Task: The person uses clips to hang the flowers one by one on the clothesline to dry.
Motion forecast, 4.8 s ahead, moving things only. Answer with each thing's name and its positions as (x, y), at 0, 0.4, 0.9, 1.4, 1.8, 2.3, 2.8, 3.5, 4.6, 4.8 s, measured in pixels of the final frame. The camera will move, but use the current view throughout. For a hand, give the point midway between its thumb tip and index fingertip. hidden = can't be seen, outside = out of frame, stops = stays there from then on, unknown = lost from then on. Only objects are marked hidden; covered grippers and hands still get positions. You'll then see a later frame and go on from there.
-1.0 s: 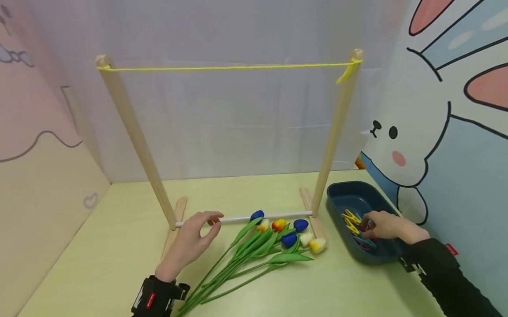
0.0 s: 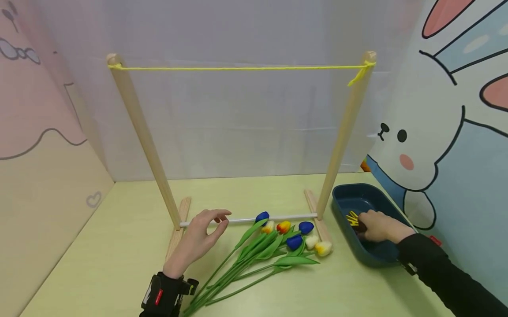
blue tulip with green stem: (240, 242) (240, 242) (240, 242) (240, 242) (240, 243) (235, 242) (211, 204) (196, 185) (191, 212) (190, 211)
purple clothes clip: (361, 227) (356, 215) (334, 208) (307, 197) (307, 196) (319, 184) (321, 189) (331, 185) (334, 185) (329, 188)
left hand: (228, 219) (228, 226) (228, 240) (227, 257) (227, 263) (220, 257) (192, 218) (173, 200) (166, 197) (166, 195)
right hand: (358, 234) (354, 221) (333, 212) (305, 203) (303, 196) (314, 186) (321, 185) (331, 181) (333, 180) (329, 181)

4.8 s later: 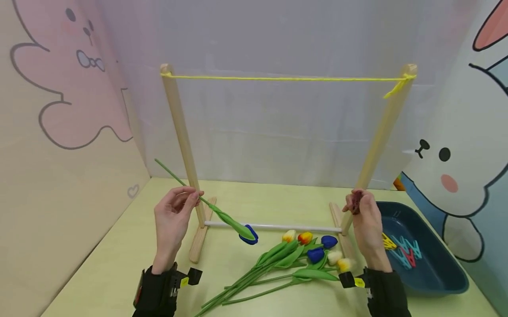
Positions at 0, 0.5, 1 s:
blue tulip with green stem: (216, 210) (211, 192) hidden
left hand: (195, 192) (193, 173) unknown
right hand: (357, 194) (339, 181) unknown

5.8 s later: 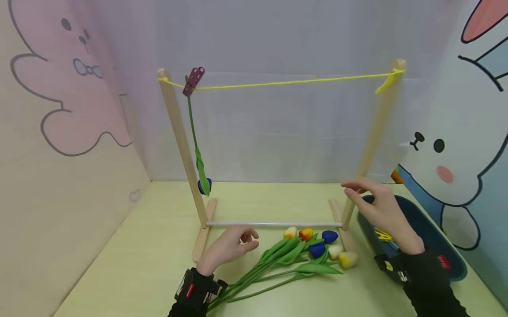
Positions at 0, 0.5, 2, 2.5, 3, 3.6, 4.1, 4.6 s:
light blue clothes clip: hidden (398, 248) hidden hidden hidden (368, 223) (334, 217) (338, 221)
left hand: (257, 242) (259, 256) (254, 268) (254, 268) (254, 267) (253, 270) (251, 272) (259, 278)
right hand: (344, 188) (373, 195) (393, 242) unknown

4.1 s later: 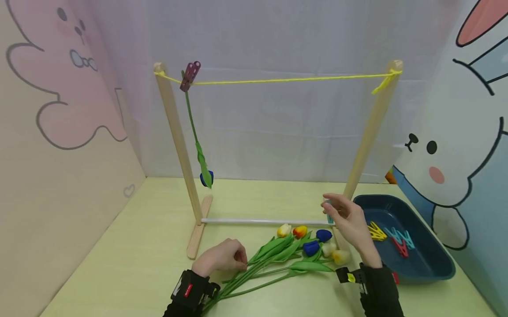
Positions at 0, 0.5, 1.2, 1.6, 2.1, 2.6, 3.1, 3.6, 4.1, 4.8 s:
blue tulip with green stem: (269, 261) (269, 261) (267, 259) (259, 253) (254, 230) (244, 202) (225, 204) (225, 206) (224, 208) (224, 184)
light blue clothes clip: (330, 215) (334, 219) (336, 219) (338, 220) (340, 219) (347, 215) (345, 215) (346, 213) (336, 205) (338, 182)
left hand: (245, 269) (253, 276) (248, 277) (248, 270) (246, 240) (233, 214) (221, 203) (219, 203) (217, 201) (219, 177)
right hand: (322, 202) (327, 205) (330, 206) (331, 206) (335, 203) (344, 198) (341, 199) (344, 196) (341, 197) (344, 179)

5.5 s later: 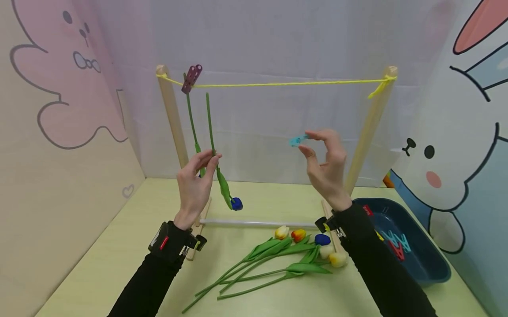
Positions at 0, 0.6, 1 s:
blue tulip with green stem: (217, 166) (218, 152) (218, 152)
light blue clothes clip: (298, 140) (262, 95) (238, 76)
left hand: (217, 157) (218, 142) (217, 140)
right hand: (302, 138) (263, 92) (241, 66)

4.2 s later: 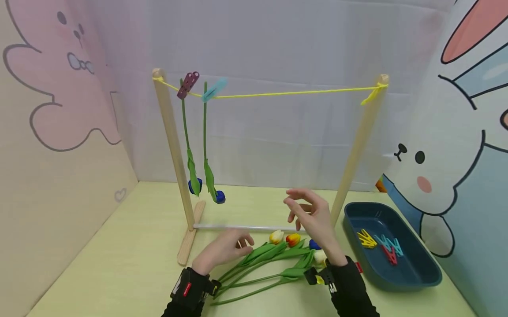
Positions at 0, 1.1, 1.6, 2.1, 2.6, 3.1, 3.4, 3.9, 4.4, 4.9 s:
cream-yellow tulip with green stem: (242, 262) (242, 262) (242, 262) (242, 262) (242, 262) (242, 262) (242, 262) (242, 262) (242, 262) (239, 252)
yellow clothes clip: hidden hidden hidden hidden hidden hidden (373, 211) (360, 209) (336, 210) (338, 210)
left hand: (253, 249) (246, 258) (246, 258) (246, 258) (247, 259) (246, 259) (247, 259) (236, 263) (231, 266) (230, 259)
right hand: (287, 198) (372, 213) (379, 221) (365, 219) (361, 234) (362, 229) (367, 204) (359, 196) (336, 199) (340, 199)

